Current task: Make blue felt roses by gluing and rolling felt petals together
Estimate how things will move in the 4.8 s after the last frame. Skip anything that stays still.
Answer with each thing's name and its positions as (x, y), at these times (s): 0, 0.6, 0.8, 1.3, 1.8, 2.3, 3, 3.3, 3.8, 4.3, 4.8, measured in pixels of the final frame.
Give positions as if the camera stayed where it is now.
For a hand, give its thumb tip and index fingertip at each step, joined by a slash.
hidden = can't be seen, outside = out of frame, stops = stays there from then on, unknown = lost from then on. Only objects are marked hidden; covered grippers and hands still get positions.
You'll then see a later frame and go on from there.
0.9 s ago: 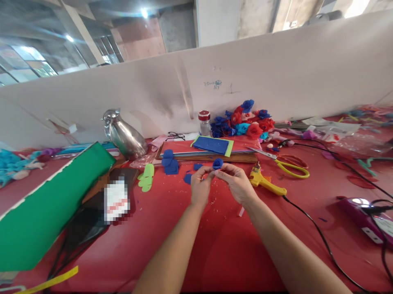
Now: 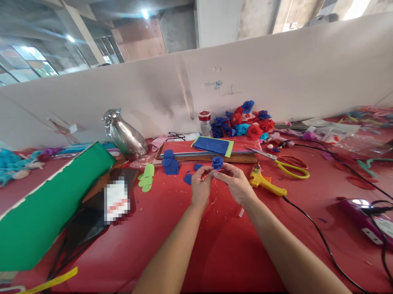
yellow hot glue gun: (263, 180) (263, 180) (263, 180) (258, 176) (259, 177) (251, 180) (250, 179) (250, 179) (257, 181) (262, 184) (262, 184)
right hand: (214, 174)/(214, 167) (215, 172)/(215, 168) (214, 172)/(214, 169) (253, 180)/(247, 169) (264, 183)/(264, 174) (241, 186)/(246, 193) (242, 183)/(247, 191) (242, 183)/(250, 194) (261, 186)/(258, 178) (222, 170)/(223, 169) (226, 171)/(226, 169)

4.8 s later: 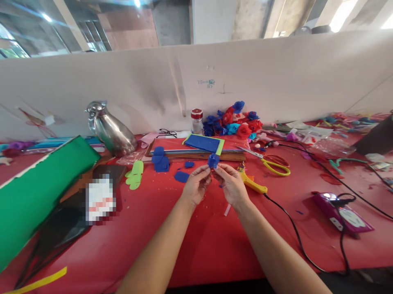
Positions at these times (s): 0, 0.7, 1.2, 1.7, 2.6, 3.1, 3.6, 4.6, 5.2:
right hand: (216, 168)/(216, 167) (217, 167)/(218, 167) (219, 166)/(219, 165) (216, 168)/(218, 169) (213, 169)/(214, 170) (211, 172)/(211, 174) (214, 172)/(213, 173) (212, 173)/(210, 174) (208, 174)/(208, 176)

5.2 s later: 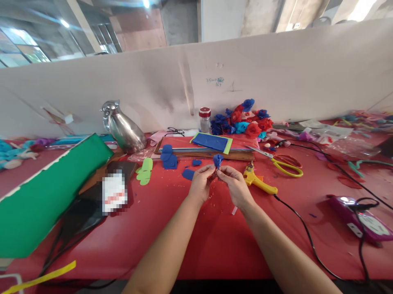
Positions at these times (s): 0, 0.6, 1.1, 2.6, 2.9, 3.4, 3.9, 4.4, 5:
blue felt rose on a stem: (218, 161) (216, 157) (223, 185) (229, 201) (228, 200) (225, 185) (194, 165) (207, 157) (209, 161)
yellow hot glue gun: (256, 180) (256, 180) (253, 178) (253, 195) (253, 194) (254, 188) (255, 183) (255, 179) (255, 179)
left hand: (217, 167)/(215, 168) (218, 167)/(218, 167) (214, 189)/(217, 189) (217, 199)/(221, 202) (217, 198)/(221, 202) (213, 190)/(216, 192) (192, 173)/(193, 172) (211, 170)/(210, 168) (211, 171)/(212, 172)
right hand: (216, 172)/(216, 174) (226, 175)/(222, 171) (259, 188)/(256, 175) (247, 204)/(262, 212) (247, 203)/(260, 209) unknown

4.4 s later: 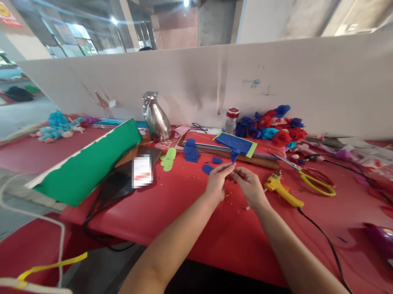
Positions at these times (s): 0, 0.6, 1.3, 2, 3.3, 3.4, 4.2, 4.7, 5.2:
blue felt rose on a stem: (235, 154) (236, 158) (238, 160) (246, 157) (232, 162) (232, 162) (239, 159) stops
blue felt petal: hidden hidden hidden (221, 176) (230, 170) (230, 170) (229, 168) (234, 171) (233, 171)
left hand: (238, 166)/(235, 166) (238, 168)/(237, 170) (240, 174)/(241, 171) (219, 173)/(220, 173) (230, 169)/(227, 163) (230, 169)/(227, 162) (229, 169)/(226, 166) (235, 169)/(231, 170) (232, 167)/(228, 169)
right hand: (229, 172)/(229, 173) (233, 174)/(232, 176) (241, 168)/(240, 168) (248, 165)/(248, 169) (236, 170)/(235, 172) (237, 171)/(235, 172) (242, 167)/(240, 169) (241, 168)/(238, 171) (239, 169)/(238, 171)

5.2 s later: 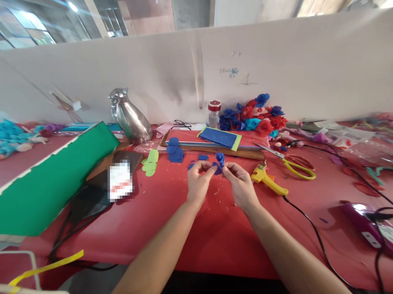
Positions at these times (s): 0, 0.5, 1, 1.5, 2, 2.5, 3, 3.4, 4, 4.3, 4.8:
blue felt rose on a stem: (220, 158) (222, 161) (219, 159) (218, 161) (217, 164) (206, 154) (204, 154) (207, 154) (190, 146) (191, 151) (200, 156)
blue felt petal: (217, 169) (214, 174) (210, 180) stops
left hand: (216, 166)/(212, 168) (213, 169)/(213, 168) (219, 168)/(221, 166) (221, 170)/(221, 169) (221, 170)/(221, 171) (210, 161)/(210, 167) (209, 160)/(210, 166) (211, 162)/(212, 167) (195, 155)/(195, 158) (191, 157)/(193, 162) (206, 164)/(205, 166)
right hand: (222, 168)/(222, 169) (223, 168)/(223, 169) (222, 167)/(220, 171) (220, 171)/(220, 174) (217, 172)/(217, 173) (235, 162)/(233, 166) (221, 169)/(219, 176) (221, 168)/(215, 167) (232, 165)/(229, 171) (222, 173)/(219, 172) (213, 176)/(212, 176)

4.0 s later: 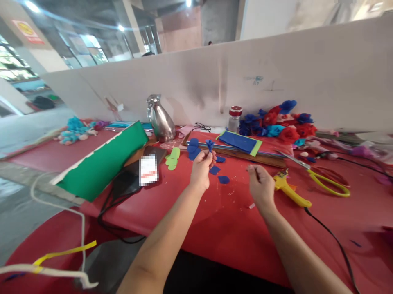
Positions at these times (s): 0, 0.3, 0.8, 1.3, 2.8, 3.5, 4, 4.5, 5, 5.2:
blue felt rose on a stem: (210, 145) (210, 150) (218, 155) (208, 154) (216, 157) (218, 159) (229, 160) (234, 160) (235, 161) (236, 162)
yellow hot glue gun: (287, 187) (287, 187) (287, 187) (287, 187) (287, 187) (287, 187) (282, 184) (274, 185) (265, 187) (265, 187)
blue felt petal: (223, 180) (223, 180) (223, 180) (226, 175) (227, 166) (228, 171) (241, 177) (238, 182) stops
left hand: (213, 154)/(213, 156) (209, 156)/(211, 161) (223, 163)/(222, 166) (219, 160)/(219, 162) (229, 168)/(223, 163) (227, 166)/(225, 167) (241, 172)/(235, 172) (236, 177)/(237, 178) stops
right hand: (249, 167)/(245, 173) (237, 174)/(234, 173) (229, 177)/(227, 177) (232, 176)/(230, 177) (228, 170)/(231, 169) (234, 169)/(235, 167) (288, 197)/(286, 182) unknown

